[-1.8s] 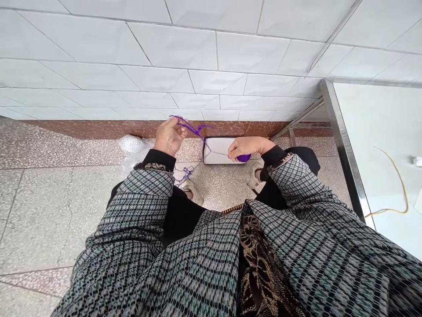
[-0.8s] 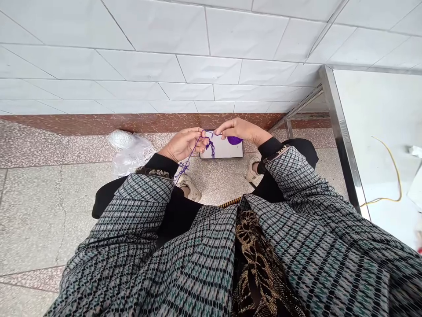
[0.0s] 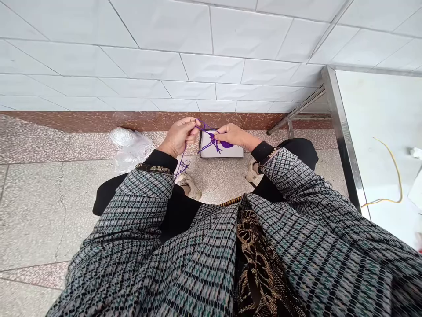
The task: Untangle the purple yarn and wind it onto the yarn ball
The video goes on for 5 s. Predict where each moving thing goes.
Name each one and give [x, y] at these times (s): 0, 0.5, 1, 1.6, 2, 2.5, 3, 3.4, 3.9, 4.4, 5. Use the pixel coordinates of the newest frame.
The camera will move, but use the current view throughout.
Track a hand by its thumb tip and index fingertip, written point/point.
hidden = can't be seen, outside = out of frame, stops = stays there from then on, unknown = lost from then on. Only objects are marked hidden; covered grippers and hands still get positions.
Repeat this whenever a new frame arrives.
purple yarn ball: [226, 142] [224, 144] [227, 139] [235, 133] [240, 129] [238, 122] [233, 106] [237, 103] [230, 129] [219, 135] [221, 137]
tangled purple yarn strand: [212, 140] [212, 142] [206, 140] [199, 164] [208, 136] [216, 137] [211, 140] [206, 137] [200, 127] [203, 133] [204, 134]
left hand: [201, 125]/[199, 124] [213, 139]/[209, 131] [201, 145]/[205, 135] [195, 169]/[195, 168] [198, 149]/[201, 138] [208, 147]/[216, 136] [212, 139]/[215, 138] [208, 136]/[202, 134] [196, 126]/[191, 123] [209, 132]/[200, 123] [202, 131]/[200, 127]
right hand: [213, 137]/[217, 143] [215, 137]/[216, 145] [220, 133]/[218, 137] [236, 124]/[234, 127] [227, 112]/[219, 118] [228, 92]/[230, 114] [222, 76]/[224, 96] [217, 67]/[228, 94] [213, 120]/[211, 127] [204, 131]/[205, 132] [209, 134]/[209, 134]

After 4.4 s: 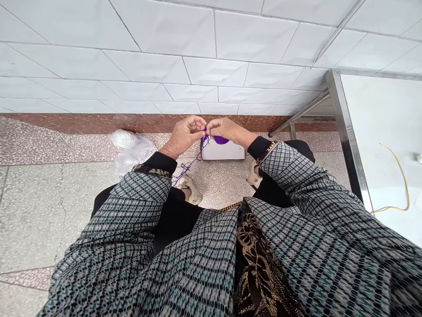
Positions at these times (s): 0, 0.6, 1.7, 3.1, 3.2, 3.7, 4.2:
purple yarn ball: [221, 138] [224, 140] [224, 140] [231, 127] [230, 127] [226, 133] [234, 139]
tangled purple yarn strand: [205, 136] [206, 137] [207, 137] [215, 121] [217, 122] [212, 133] [198, 112]
left hand: [211, 135]/[203, 126] [204, 134]/[202, 129] [206, 133]/[204, 132] [185, 126]/[185, 124] [183, 126]/[183, 121] [211, 125]/[211, 125] [192, 104]/[187, 108]
right hand: [206, 133]/[208, 135] [211, 137]/[211, 137] [212, 135]/[212, 136] [227, 113]/[226, 116] [223, 113]/[225, 114] [215, 123]/[214, 124] [220, 134]/[224, 140]

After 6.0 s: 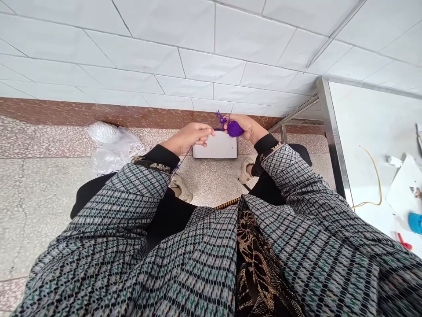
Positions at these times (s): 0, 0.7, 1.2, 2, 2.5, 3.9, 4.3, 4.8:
purple yarn ball: [235, 129] [248, 120] [252, 134] [252, 126] [246, 139] [249, 122] [241, 125] [239, 120]
tangled purple yarn strand: [222, 120] [209, 126] [218, 128] [223, 128] [220, 152] [225, 125] [228, 131] [223, 129]
left hand: [217, 135]/[213, 138] [193, 127]/[190, 128] [177, 106]/[171, 114] unknown
right hand: [224, 116]/[224, 119] [234, 87]/[234, 112] [238, 130]/[246, 135] [231, 122]/[243, 128] [231, 139]/[239, 143] [226, 106]/[241, 120] [216, 102]/[235, 119] [218, 100]/[230, 115]

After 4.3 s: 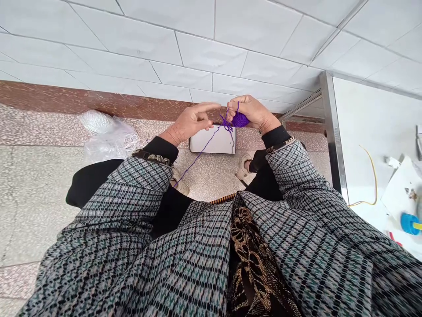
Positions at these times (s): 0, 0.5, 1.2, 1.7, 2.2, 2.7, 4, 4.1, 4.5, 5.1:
purple yarn ball: [240, 119] [238, 114] [231, 124] [230, 122] [239, 111] [243, 119] [240, 108] [238, 106] [234, 106] [232, 123]
tangled purple yarn strand: [226, 125] [221, 123] [216, 120] [220, 120] [210, 112] [226, 128] [222, 115] [221, 114] [216, 109] [203, 104]
left hand: [211, 124]/[218, 111] [220, 127]/[221, 120] [215, 118]/[215, 117] [213, 126]/[213, 123] [188, 98]/[184, 103] [200, 116]/[197, 116] [216, 112]/[221, 112] [220, 112]/[223, 111] [216, 106]/[214, 108] [205, 90]/[199, 96]
right hand: [215, 94]/[233, 113] [217, 92]/[229, 108] [213, 121]/[219, 112] [224, 116]/[222, 112] [238, 116]/[231, 114] [229, 109]/[233, 114] [224, 93]/[231, 100] [223, 88]/[230, 97] [224, 91]/[227, 96] [219, 119]/[224, 118]

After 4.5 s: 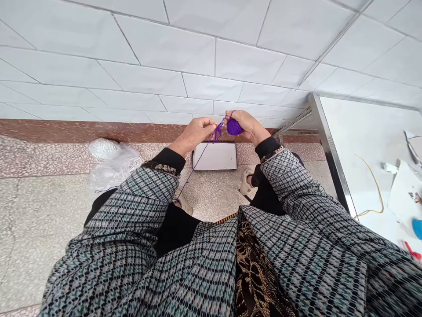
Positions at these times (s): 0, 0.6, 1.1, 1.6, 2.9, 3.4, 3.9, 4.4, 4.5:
purple yarn ball: [234, 126] [233, 141] [232, 140] [236, 136] [243, 135] [239, 132] [237, 135] [231, 141] [230, 143]
tangled purple yarn strand: [218, 130] [206, 127] [204, 134] [212, 137] [227, 139] [224, 139] [215, 142] stops
left hand: [218, 128]/[216, 129] [207, 114]/[202, 121] [210, 121]/[205, 122] [211, 138]/[213, 135] [178, 112]/[174, 116] [227, 143]/[228, 136] [225, 137]/[222, 139] [218, 136]/[214, 136] [217, 136]/[215, 136]
right hand: [224, 114]/[227, 118] [220, 139]/[226, 138] [215, 132]/[227, 134] [222, 124]/[232, 129] [230, 122]/[242, 125] [224, 113]/[236, 122] [221, 122]/[230, 125] [212, 134]/[224, 131] [214, 136]/[224, 131]

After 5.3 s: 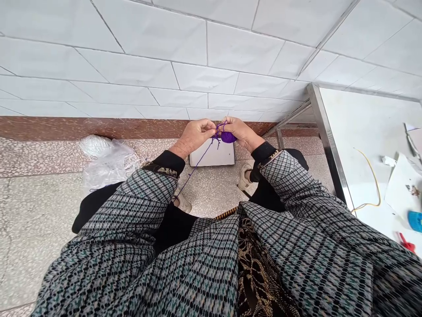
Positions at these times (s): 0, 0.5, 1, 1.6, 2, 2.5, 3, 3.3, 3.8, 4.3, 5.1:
purple yarn ball: [228, 137] [229, 138] [233, 148] [232, 141] [235, 140] [236, 138] [234, 136] [236, 139] [237, 147] [242, 146] [247, 135]
tangled purple yarn strand: [217, 136] [214, 140] [205, 129] [217, 139] [214, 139] [212, 140] [217, 142] [216, 145] [210, 152] [213, 155] [211, 144]
left hand: [215, 133]/[214, 132] [211, 137]/[212, 135] [191, 125]/[196, 123] [223, 142]/[218, 143] [206, 136]/[205, 141] [208, 131]/[206, 141] [213, 137]/[211, 145] [212, 143]/[214, 154] [206, 155]/[206, 163] [191, 146]/[187, 167] [151, 128]/[148, 142]
right hand: [214, 130]/[222, 124] [217, 132]/[223, 126] [217, 146]/[223, 137] [214, 135]/[221, 134] [222, 131]/[227, 138] [221, 126]/[229, 134] [223, 125]/[226, 129] [222, 130]/[225, 134] [222, 137]/[226, 142] [223, 137]/[229, 142] [227, 124]/[241, 132]

